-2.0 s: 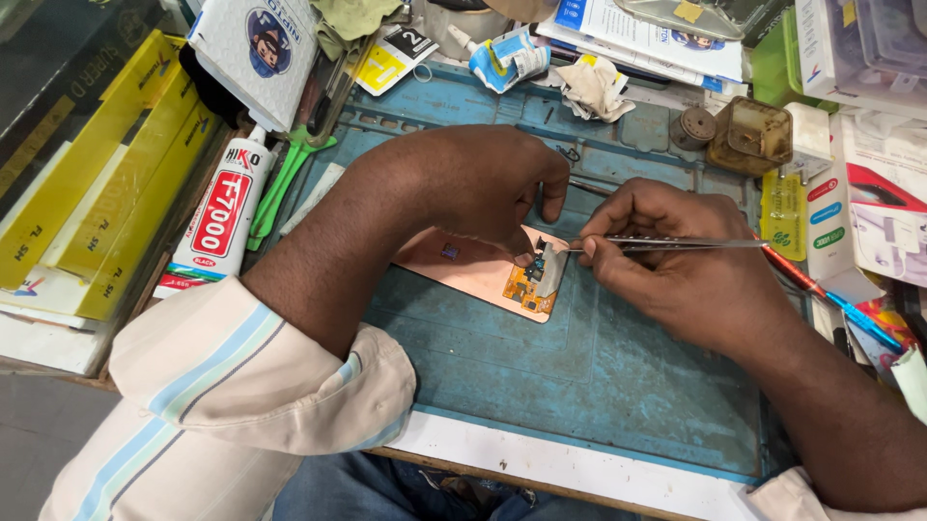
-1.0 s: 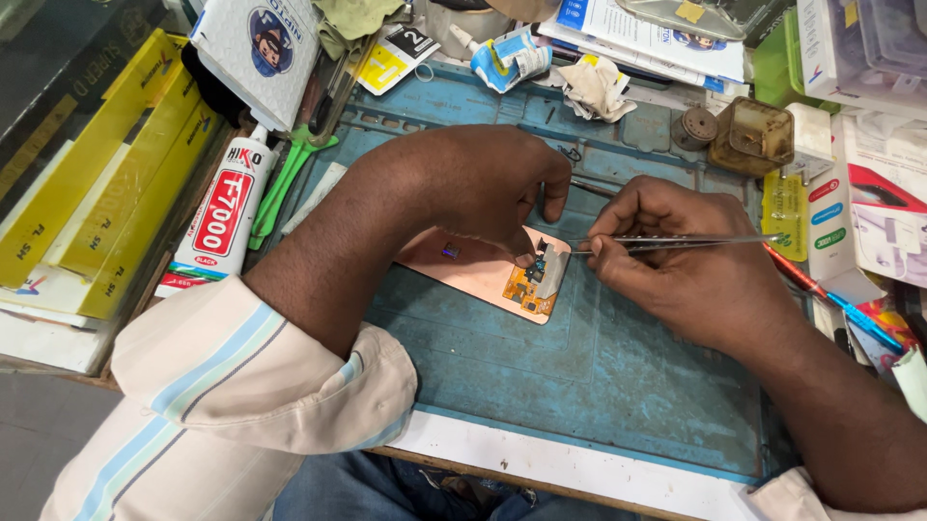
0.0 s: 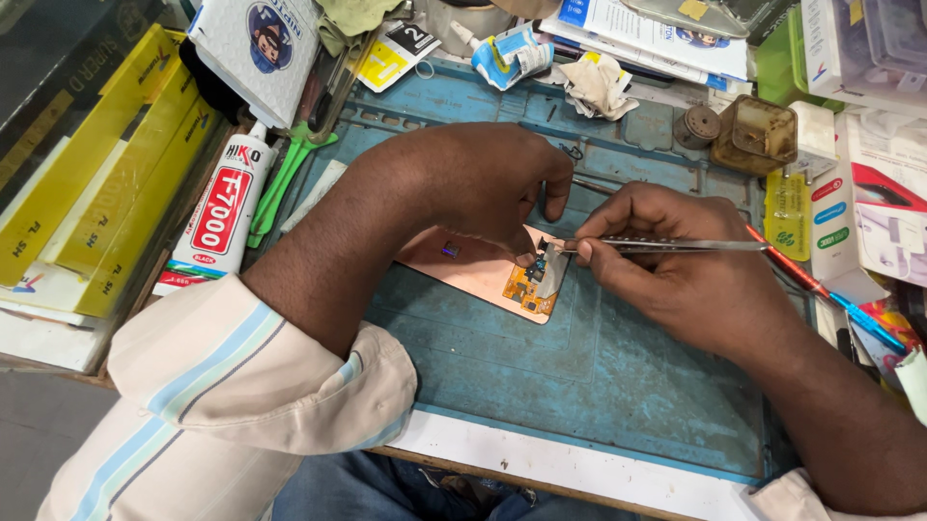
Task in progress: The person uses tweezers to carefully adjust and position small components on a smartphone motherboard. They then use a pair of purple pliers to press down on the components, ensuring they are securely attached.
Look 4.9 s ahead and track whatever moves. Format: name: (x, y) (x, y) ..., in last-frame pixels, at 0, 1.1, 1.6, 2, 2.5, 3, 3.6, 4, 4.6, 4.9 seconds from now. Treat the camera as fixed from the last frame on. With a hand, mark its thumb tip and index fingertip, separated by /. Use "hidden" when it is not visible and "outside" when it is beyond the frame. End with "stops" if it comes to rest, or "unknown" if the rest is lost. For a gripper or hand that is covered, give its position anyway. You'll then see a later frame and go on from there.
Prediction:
metal tweezers: (662, 245) (653, 245) (660, 246) (667, 244) (652, 256) (645, 268) (646, 267) (652, 269) stops
left hand: (518, 271)/(544, 211) (517, 269)/(543, 212) (519, 265)/(544, 213) (536, 246)/(543, 219) (526, 244)/(546, 214) (522, 230)/(531, 226) stops
right hand: (586, 254)/(591, 245) (580, 251)/(585, 240) (582, 249)/(587, 236) (595, 251)/(596, 236) (583, 258)/(580, 239) (582, 271)/(575, 253) (583, 276)/(575, 261) stops

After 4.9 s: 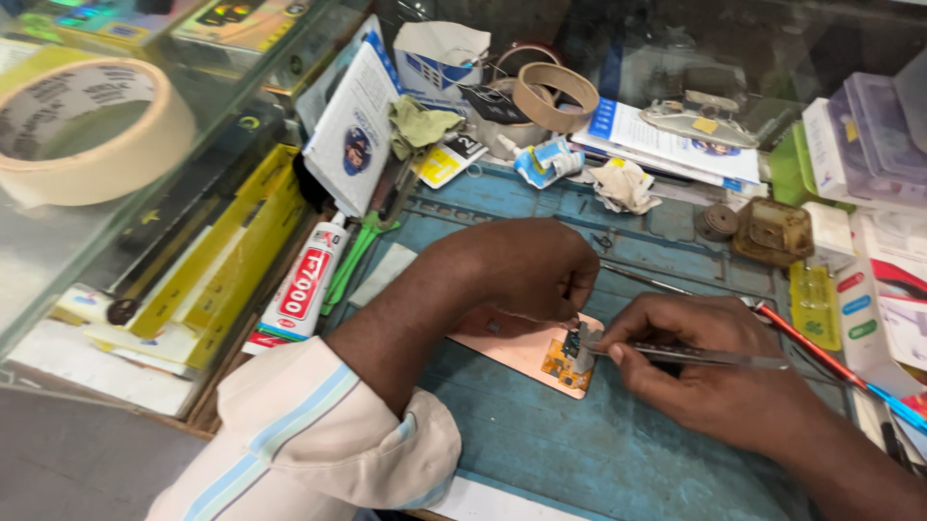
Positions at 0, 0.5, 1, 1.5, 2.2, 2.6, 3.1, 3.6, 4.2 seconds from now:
metal tweezers: (687, 356) (685, 361) (680, 363) (676, 361) (680, 366) (682, 369) (675, 373) stops
right hand: (616, 359)/(615, 346) (610, 364)/(605, 351) (606, 368)/(601, 352) (607, 370)/(599, 353) (606, 374)/(598, 360) (609, 378)/(601, 362) (607, 385)/(602, 366) (606, 392)/(598, 369) (602, 395)/(597, 374)

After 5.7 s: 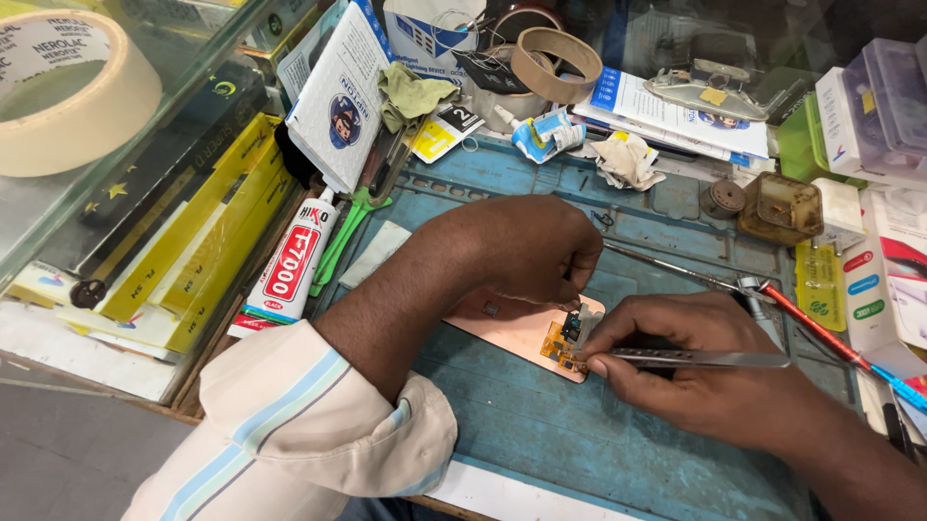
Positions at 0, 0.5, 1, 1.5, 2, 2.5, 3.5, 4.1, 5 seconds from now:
metal tweezers: (681, 357) (687, 359) (686, 364) (687, 365) (687, 367) (684, 367) (666, 368) (700, 338) (787, 288)
left hand: (563, 297)/(563, 287) (563, 303)/(565, 287) (565, 307)/(562, 288) (562, 305)/(564, 286) (561, 303)/(562, 288) (562, 301)/(563, 286) (554, 303)/(550, 292) (562, 296)/(558, 291) (518, 338)/(529, 270)
right hand: (603, 377)/(600, 360) (605, 374)/(599, 356) (598, 381)/(595, 365) (597, 380)/(595, 360) (598, 383)/(598, 363) (599, 379)/(602, 360) (588, 377)/(594, 356) (606, 355)/(611, 337) (715, 245)/(698, 259)

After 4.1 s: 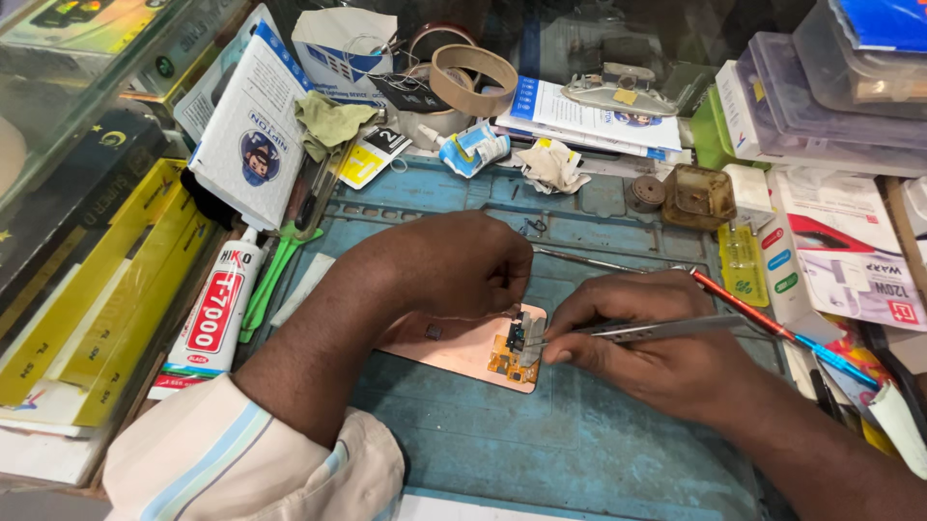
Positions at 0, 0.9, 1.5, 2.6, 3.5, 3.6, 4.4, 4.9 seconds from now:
copper-backed phone display panel: (452, 340) (449, 336) (447, 335) (455, 319) (460, 319) (460, 320) (453, 330) (474, 318)
metal tweezers: (637, 331) (707, 277) (657, 290) (656, 269) (649, 278) (649, 279) (585, 275) (616, 324)
left hand: (510, 305)/(506, 300) (469, 353)/(474, 283) (457, 374)/(468, 281) (481, 345)/(485, 270) (497, 334)/(492, 286) (497, 333)/(492, 288) (496, 344)/(477, 290) (518, 328)/(495, 281)
right hand: (552, 360)/(558, 341) (639, 240)/(629, 255) (584, 267)/(591, 277) (596, 252)/(590, 241) (579, 273)/(575, 266) (578, 274)/(575, 267) (566, 305)/(619, 314) (777, 167)/(814, 181)

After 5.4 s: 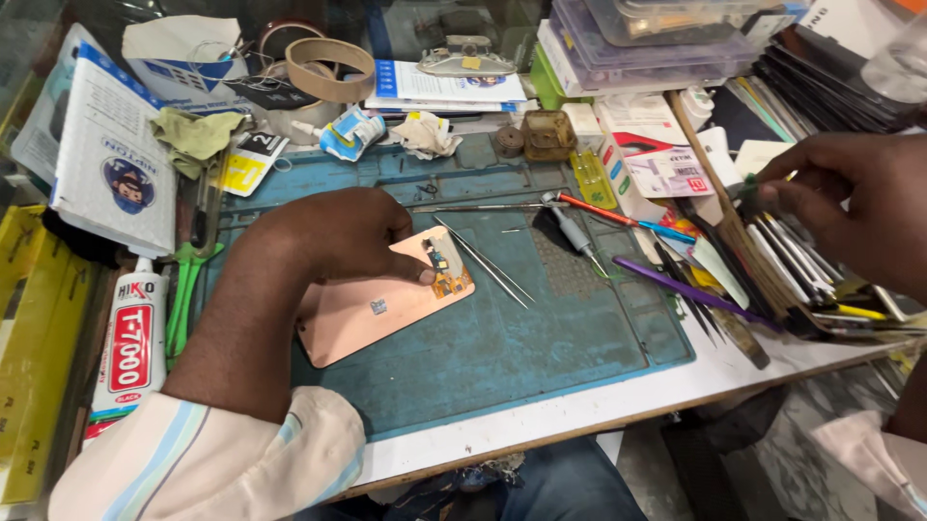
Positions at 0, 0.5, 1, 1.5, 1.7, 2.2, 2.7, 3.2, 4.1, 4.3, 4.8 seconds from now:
copper-backed phone display panel: (385, 300) (383, 293) (385, 289) (392, 266) (395, 260) (382, 289) (373, 299) (374, 313) (379, 321) stops
purple toothbrush: (688, 291) (688, 291) (675, 282) (712, 160) (529, 77) (505, 229) (489, 221) (488, 228) (481, 260) stops
left hand: (424, 284)/(400, 253) (430, 287)/(403, 248) (426, 284)/(400, 241) (429, 242)/(434, 226) (427, 236)/(430, 223) (422, 275)/(420, 263) (421, 245)/(415, 253) (437, 268)/(402, 279) (441, 270)/(397, 284) stops
right hand: (762, 194)/(763, 184) (737, 272)/(738, 256) (687, 303)/(688, 273) (703, 140)/(681, 122) (558, 122)/(560, 88) (537, 243)/(524, 222) (516, 233)/(506, 214) (522, 242)/(512, 219) (517, 266)/(507, 253) stops

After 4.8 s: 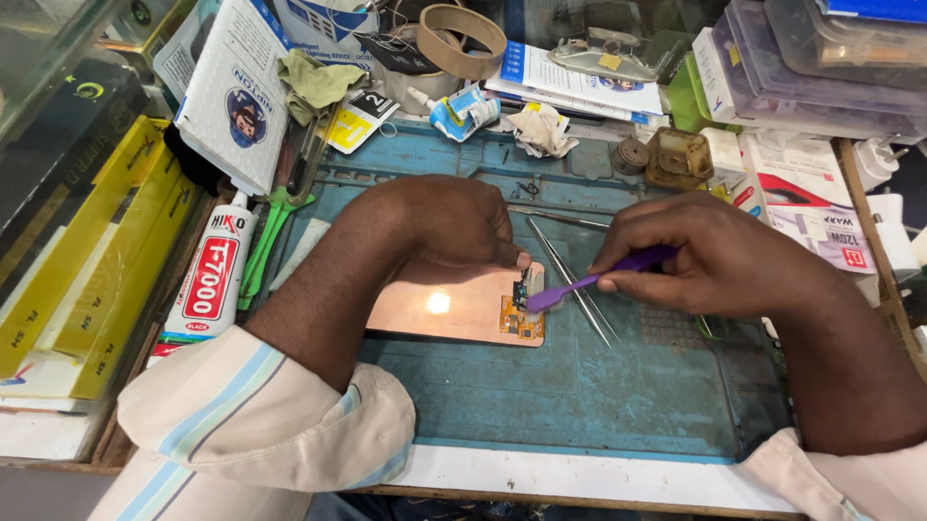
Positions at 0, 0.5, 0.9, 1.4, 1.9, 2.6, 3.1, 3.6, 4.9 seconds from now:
copper-backed phone display panel: (453, 302) (452, 301) (463, 292) (470, 260) (477, 235) (500, 266) (491, 279) (490, 273) (487, 269)
purple toothbrush: (603, 276) (593, 284) (592, 277) (633, 221) (636, 231) (631, 161) (606, 222) (596, 279) (587, 232)
left hand: (530, 268)/(478, 270) (529, 267)/(482, 270) (527, 225)/(499, 237) (525, 232)/(519, 220) (494, 196)/(517, 148) (522, 181)/(513, 182) (524, 192)/(540, 194) (523, 189)/(539, 188) (515, 189)/(531, 183)
right hand: (608, 287)/(601, 272) (599, 305)/(594, 292) (603, 291)/(598, 273) (626, 252)/(627, 232) (610, 275)/(625, 261) (635, 173)/(625, 176) (600, 237)/(597, 233) (595, 285)/(588, 279) (579, 258)/(565, 249)

